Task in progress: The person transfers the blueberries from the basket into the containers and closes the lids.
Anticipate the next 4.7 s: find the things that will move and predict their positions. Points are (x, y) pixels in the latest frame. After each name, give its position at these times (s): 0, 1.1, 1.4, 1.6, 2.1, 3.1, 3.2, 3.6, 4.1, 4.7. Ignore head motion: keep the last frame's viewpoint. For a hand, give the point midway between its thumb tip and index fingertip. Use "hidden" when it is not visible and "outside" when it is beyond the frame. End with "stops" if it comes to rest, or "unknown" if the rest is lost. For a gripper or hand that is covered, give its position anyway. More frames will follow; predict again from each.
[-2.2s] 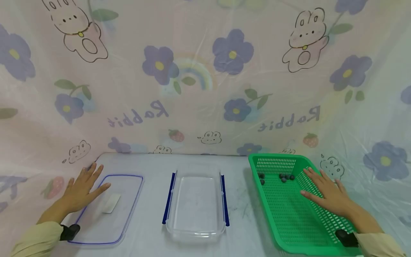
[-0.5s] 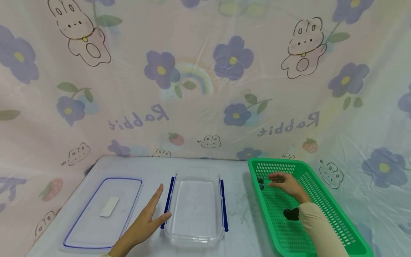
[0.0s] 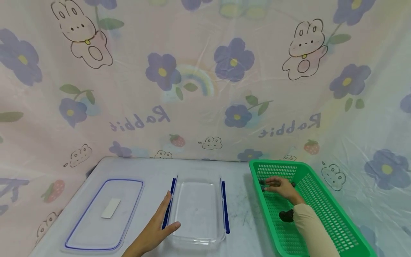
blueberry: (263, 188) (264, 187) (263, 184) (264, 181) (267, 179) (264, 169) (262, 168) (249, 166) (234, 166) (210, 169)
left hand: (175, 207) (182, 217) stops
right hand: (268, 187) (266, 189) (266, 185) (267, 181) (269, 179) (269, 169) (266, 168) (254, 167) (237, 167) (213, 169)

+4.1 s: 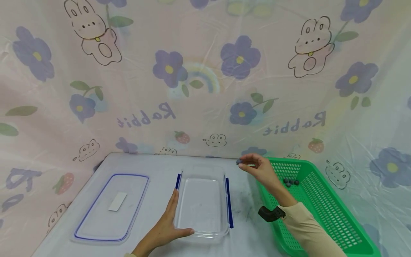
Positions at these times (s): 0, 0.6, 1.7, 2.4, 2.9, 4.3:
blueberry: (239, 162) (215, 164) (192, 169) (189, 176) (187, 182) (190, 186)
right hand: (242, 164) (218, 166) (193, 170) (191, 177) (189, 183) (190, 173)

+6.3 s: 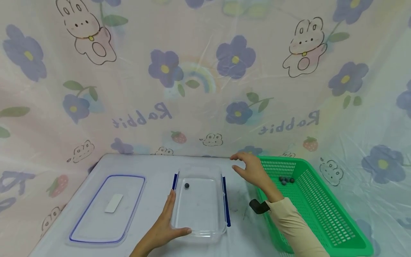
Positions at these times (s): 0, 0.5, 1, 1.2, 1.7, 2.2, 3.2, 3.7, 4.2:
blueberry: (262, 178) (262, 178) (262, 178) (262, 178) (262, 178) (262, 178) (262, 175) (264, 168) (268, 163)
right hand: (233, 164) (263, 160) (275, 165) (274, 167) (270, 174) (268, 179) (267, 176) (268, 170) (272, 164)

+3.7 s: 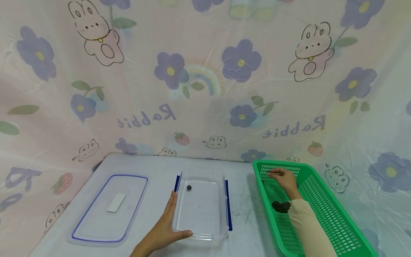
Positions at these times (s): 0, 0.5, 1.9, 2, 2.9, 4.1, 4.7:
blueberry: (268, 172) (272, 167) (221, 163) (214, 163) (193, 175) (193, 183) (193, 184)
right hand: (272, 174) (276, 168) (223, 164) (218, 165) (194, 176) (194, 185) (194, 180)

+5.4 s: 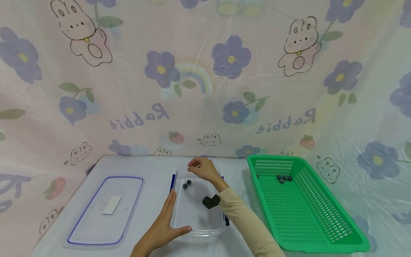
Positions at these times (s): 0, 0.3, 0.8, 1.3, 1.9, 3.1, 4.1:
right hand: (190, 169) (197, 165) (206, 165) (219, 165) (251, 155) (267, 171) (262, 179)

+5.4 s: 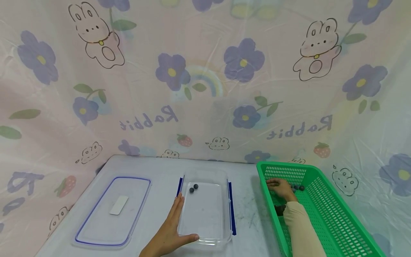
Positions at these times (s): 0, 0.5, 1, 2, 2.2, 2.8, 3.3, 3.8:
blueberry: hidden (268, 184) (269, 182) (275, 172) (273, 168) (256, 162) (232, 161) (211, 168)
right hand: (269, 187) (270, 187) (272, 183) (279, 172) (277, 169) (260, 164) (236, 164) (214, 171)

